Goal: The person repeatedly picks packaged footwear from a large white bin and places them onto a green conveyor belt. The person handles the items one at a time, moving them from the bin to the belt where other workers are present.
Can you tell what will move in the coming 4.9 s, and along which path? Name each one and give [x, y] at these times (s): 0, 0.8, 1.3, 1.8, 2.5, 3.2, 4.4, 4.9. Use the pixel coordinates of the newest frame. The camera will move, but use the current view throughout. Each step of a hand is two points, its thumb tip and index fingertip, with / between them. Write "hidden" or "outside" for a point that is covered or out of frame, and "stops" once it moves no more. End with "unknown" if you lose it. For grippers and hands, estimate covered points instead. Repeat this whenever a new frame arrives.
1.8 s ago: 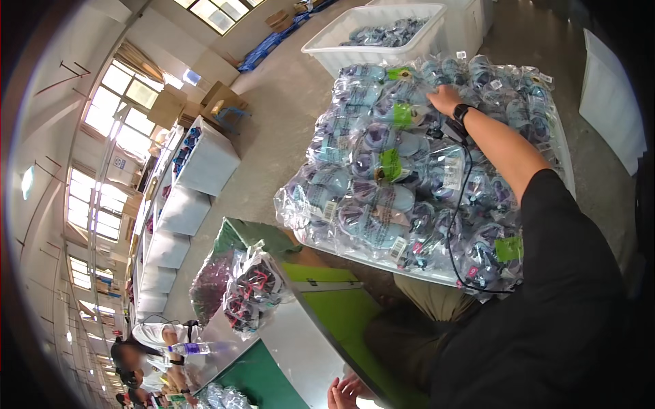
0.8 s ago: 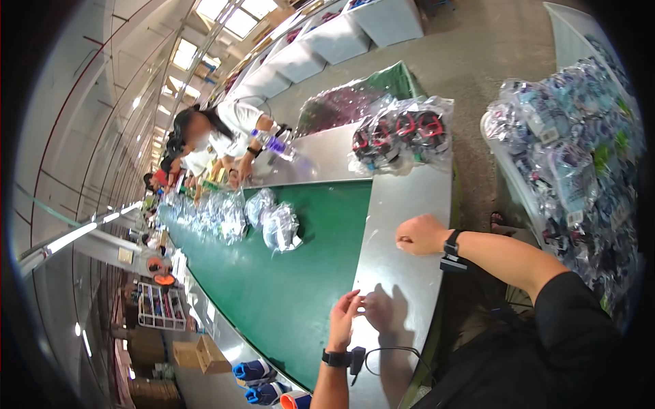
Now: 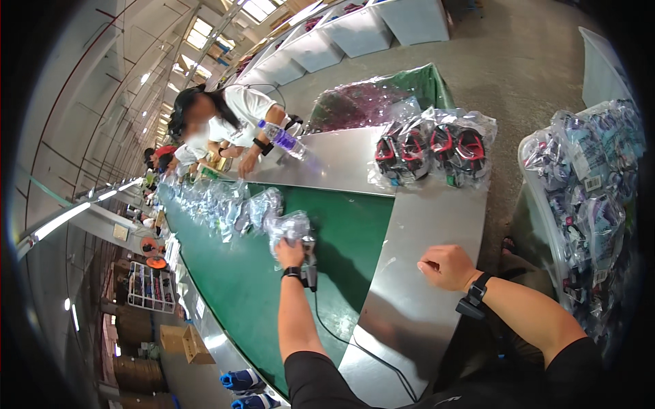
bagged light-blue shoes with green label: [291, 234] [326, 280] [383, 303] [514, 373] hidden hidden hidden hidden
bagged light-blue shoes with white label: [265, 208] [265, 208] [265, 208] [265, 208] [265, 208] [265, 208] [265, 208] [292, 214]
left hand: [298, 240]/[281, 237] [307, 281]/[310, 280] [337, 311]/[363, 296] [446, 354]/[451, 317] [415, 305]/[418, 293] [412, 313]/[421, 305] [309, 245]/[299, 241] [320, 228]/[295, 222]
right hand: [424, 266]/[427, 267] [423, 262]/[427, 264] [416, 249]/[420, 254] [514, 361]/[500, 345] unknown

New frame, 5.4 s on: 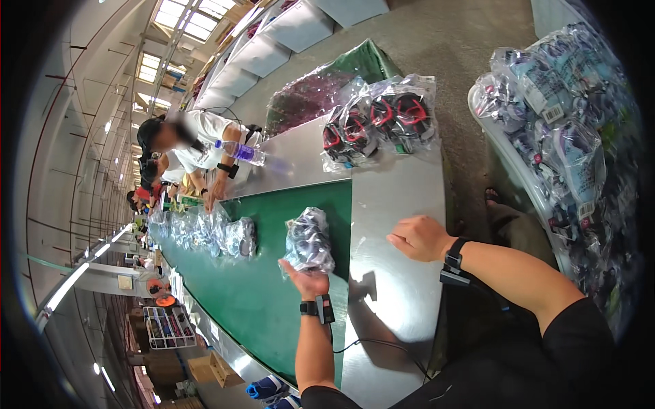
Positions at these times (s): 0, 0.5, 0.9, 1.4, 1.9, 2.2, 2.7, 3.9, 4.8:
bagged light-blue shoes with white label: [309, 241] [307, 262] [356, 314] [411, 335] hidden hidden hidden hidden hidden
bagged light-blue shoes with green label: [239, 237] [239, 237] [239, 237] [239, 237] [239, 237] [239, 237] [239, 237] [239, 237] [262, 239]
left hand: [284, 259]/[301, 243] [288, 282]/[300, 264] [311, 336]/[328, 301] [341, 348]/[365, 313] [467, 311]/[478, 287] [446, 286]/[452, 271] [411, 290]/[414, 280] [376, 311]/[378, 298] [268, 239]/[261, 242]
right hand: [394, 239]/[402, 243] [391, 237]/[397, 239] [390, 235]/[397, 235] [396, 252]/[392, 268] [579, 319]/[575, 286] unknown

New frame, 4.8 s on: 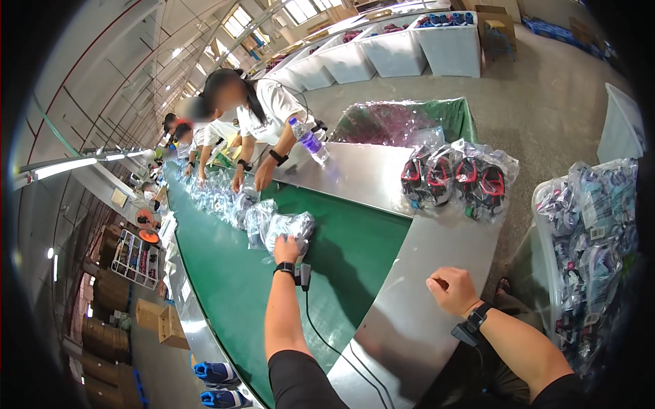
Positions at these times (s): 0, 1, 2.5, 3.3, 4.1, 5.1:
bagged light-blue shoes with green label: [290, 232] [343, 277] hidden hidden hidden hidden
bagged light-blue shoes with green label: [260, 220] [260, 220] [260, 220] [260, 220] [260, 220] [295, 229]
left hand: [292, 235]/[283, 234] [309, 284]/[322, 279] [446, 357]/[454, 335] [407, 346]/[408, 333] [380, 323]/[385, 313] [289, 245]/[287, 252]

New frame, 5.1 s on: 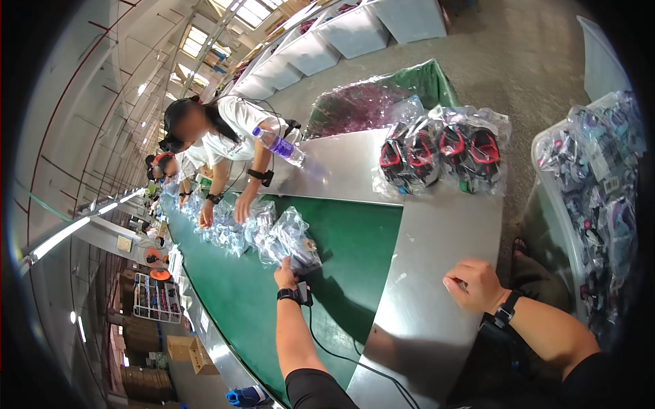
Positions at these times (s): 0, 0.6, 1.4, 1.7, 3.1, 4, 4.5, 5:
bagged light-blue shoes with green label: [288, 240] [371, 307] [506, 394] [573, 395] hidden hidden hidden hidden
bagged light-blue shoes with white label: [259, 220] [259, 220] [259, 220] [259, 220] [259, 220] [259, 220] [292, 229] [300, 238]
left hand: [287, 256]/[288, 264] [339, 330]/[340, 315] [457, 400]/[476, 354] [519, 397]/[534, 365] [423, 356]/[424, 340] [379, 318]/[380, 304] [302, 249]/[279, 247] [327, 271]/[299, 261]
right hand: [450, 282]/[451, 283] [443, 276]/[445, 276] [519, 351]/[504, 338] [590, 364]/[587, 349] [439, 272]/[444, 270] [450, 270]/[457, 267] stops

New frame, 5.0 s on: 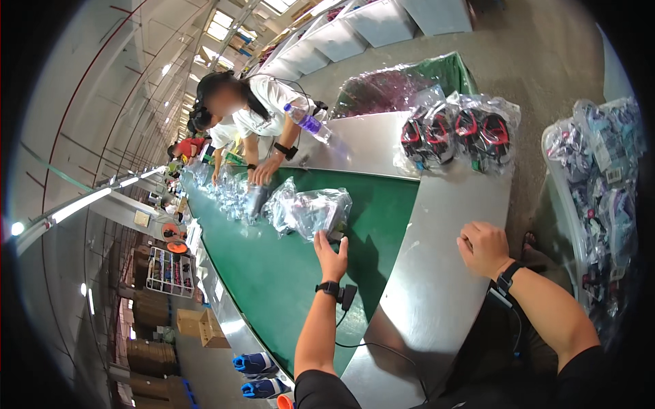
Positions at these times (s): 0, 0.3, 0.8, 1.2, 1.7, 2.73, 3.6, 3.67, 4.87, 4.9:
bagged light-blue shoes with white label: [320, 213] [339, 258] [345, 261] [373, 279] [421, 332] hidden [630, 285] [630, 284] hidden hidden
left hand: [345, 240]/[319, 230] [321, 274]/[326, 265] [320, 269]/[326, 268] [337, 294]/[354, 280] [368, 336]/[388, 317] [501, 349]/[515, 314] [492, 343]/[505, 315] [492, 343]/[506, 316] [495, 348]/[510, 321] [495, 348]/[509, 321]

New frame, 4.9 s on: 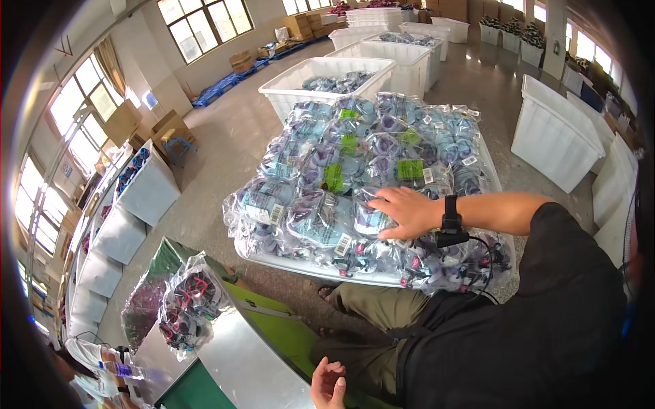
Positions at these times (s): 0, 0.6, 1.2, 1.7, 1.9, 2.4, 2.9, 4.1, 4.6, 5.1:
bagged light-blue shoes with white label: outside outside outside outside outside outside outside [447, 107] [448, 113] [447, 115]
left hand: [343, 379]/[327, 360] [327, 403]/[312, 387] outside outside outside outside outside [282, 385]/[270, 381] stops
right hand: [384, 236]/[369, 204] [270, 384]/[259, 378] [266, 380]/[269, 378] [265, 378]/[268, 377] [264, 378]/[267, 377] [261, 378]/[265, 376] [240, 363]/[253, 370] [465, 105]/[463, 111] [462, 119]/[464, 125] [469, 116]/[471, 130]

